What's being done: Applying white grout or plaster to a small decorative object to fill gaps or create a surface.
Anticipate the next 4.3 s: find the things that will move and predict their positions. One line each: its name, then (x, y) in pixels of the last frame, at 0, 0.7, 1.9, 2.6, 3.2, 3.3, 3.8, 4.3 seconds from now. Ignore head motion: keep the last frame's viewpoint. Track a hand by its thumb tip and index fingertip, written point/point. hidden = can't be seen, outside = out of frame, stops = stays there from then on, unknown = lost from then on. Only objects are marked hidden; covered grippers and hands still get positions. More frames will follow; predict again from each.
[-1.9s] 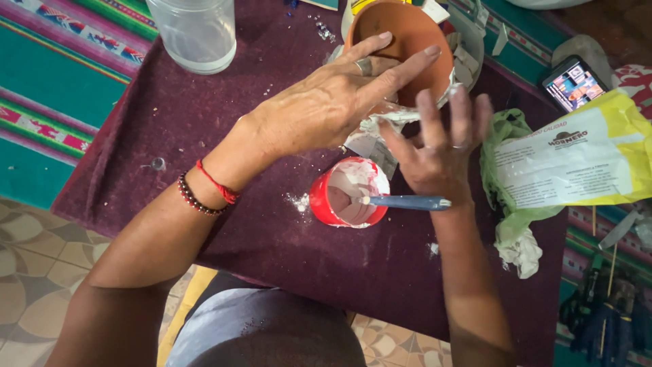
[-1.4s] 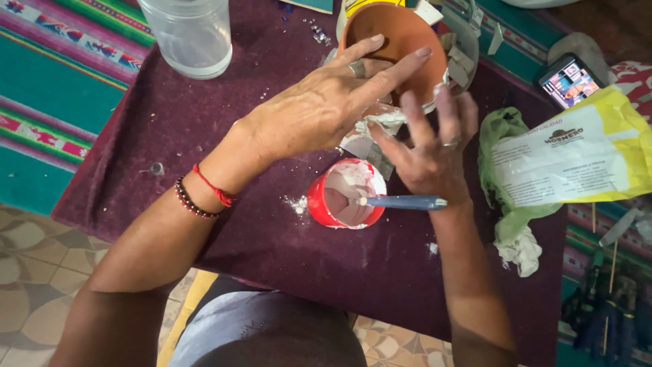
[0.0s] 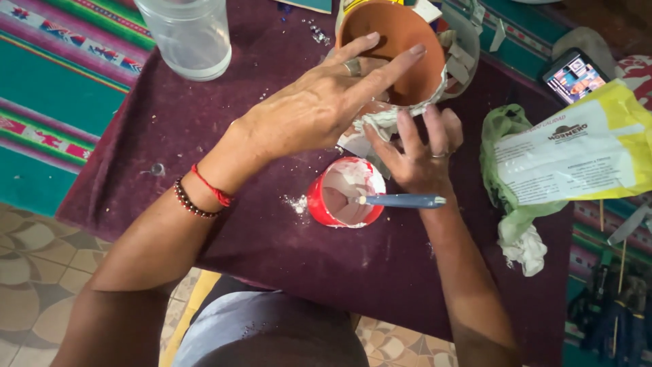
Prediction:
terracotta pot with white grout: (391, 63) (391, 65) (391, 65) (398, 95) (402, 97) (398, 102) (376, 101) (385, 107)
left hand: (360, 95)/(408, 53) (375, 111)/(412, 55) (369, 91)/(410, 63) (369, 75)/(456, 71) (377, 82)/(431, 15) (375, 90)/(404, 21) (365, 79)/(366, 30) (377, 119)/(406, 47)
right hand: (362, 123)/(371, 123) (361, 124)/(365, 123) (368, 135)/(382, 140) (373, 142)/(378, 137) (419, 153)/(422, 126) (430, 153)/(427, 122) (405, 121)/(411, 90) (431, 121)/(426, 78)

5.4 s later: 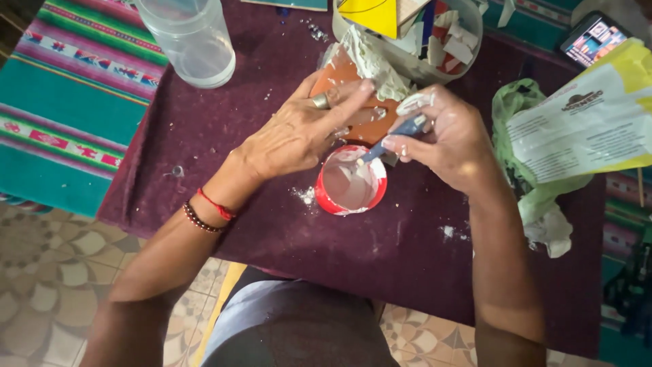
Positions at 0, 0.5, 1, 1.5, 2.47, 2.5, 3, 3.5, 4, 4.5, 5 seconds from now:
terracotta pot with white grout: (364, 90) (366, 90) (365, 97) (367, 97) (369, 104) (369, 104) (372, 104) (371, 102) (370, 100) (356, 96) (357, 96)
blue-handled spoon: (379, 149) (375, 156) (392, 163) (409, 139) (433, 131) (430, 130) (426, 135) (495, 107) (379, 154) (387, 177) (387, 177)
left hand: (329, 125)/(365, 88) (341, 207)/(358, 83) (337, 206)/(358, 86) (341, 209)/(359, 90) (337, 208)/(329, 68) (336, 208)/(330, 68) (341, 209)/(345, 67) (342, 208)/(334, 66) (339, 209)/(334, 65) (337, 204)/(315, 60) (340, 204)/(311, 60)
right hand: (385, 142)/(400, 119) (379, 159)/(385, 144) (407, 171)/(413, 141) (436, 101)/(445, 68) (472, 154)/(496, 155) (465, 156)/(488, 157) (456, 169)/(486, 164) (559, 133)/(633, 143) (426, 131)/(391, 110) (399, 121)/(398, 81) (350, 132)/(350, 93)

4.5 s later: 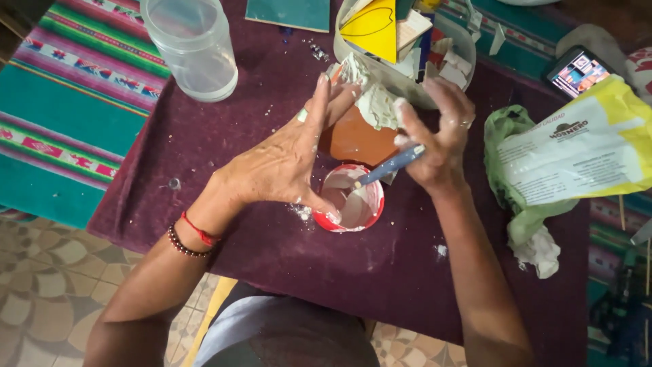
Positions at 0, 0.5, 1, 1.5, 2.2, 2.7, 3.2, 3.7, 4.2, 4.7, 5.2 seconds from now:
terracotta pot with white grout: (363, 117) (363, 117) (373, 118) (374, 116) (376, 116) (376, 116) (377, 116) (378, 117) stops
left hand: (339, 220)/(325, 81) (341, 220)/(321, 81) (347, 220)/(336, 86) (348, 206)/(339, 86) (347, 201)/(336, 87) (352, 194)/(334, 86) (350, 193)/(336, 90) stops
right hand: (400, 141)/(400, 103) (351, 149)/(353, 112) (402, 136)/(374, 119) (393, 139)/(376, 118) (393, 145)/(376, 118) (399, 144)/(392, 111) (390, 151)/(376, 131) (416, 145)/(395, 131) (427, 140)/(396, 129) (423, 146)/(403, 123) (425, 159)/(406, 112)

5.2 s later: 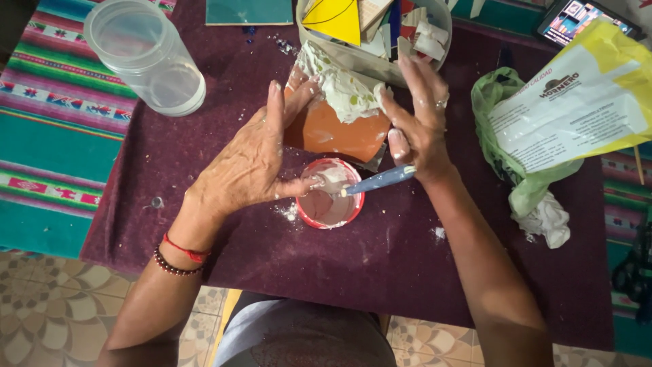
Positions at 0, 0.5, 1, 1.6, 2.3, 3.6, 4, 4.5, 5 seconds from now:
left hand: (313, 192)/(279, 90) (313, 192)/(276, 89) (314, 189)/(277, 87) (319, 186)/(276, 90) (315, 178)/(267, 88) (319, 170)/(279, 100) (317, 175)/(273, 105) (316, 168)/(268, 111) (306, 121)/(293, 71)
right hand: (396, 144)/(372, 96) (376, 154)/(365, 102) (387, 142)/(383, 74) (393, 129)/(364, 117) (387, 116)/(358, 113) (373, 112)/(358, 74) (345, 136)/(322, 112) (350, 131)/(334, 98) (362, 145)/(363, 112)

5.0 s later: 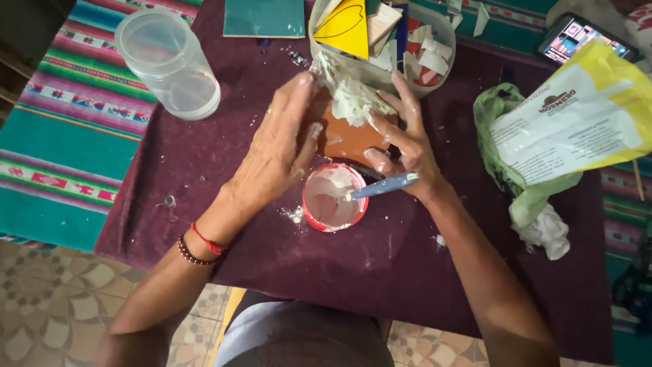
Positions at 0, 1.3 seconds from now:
left hand: (315, 127)/(306, 80) (332, 96)/(303, 54)
right hand: (367, 152)/(369, 120) (397, 120)/(368, 121)

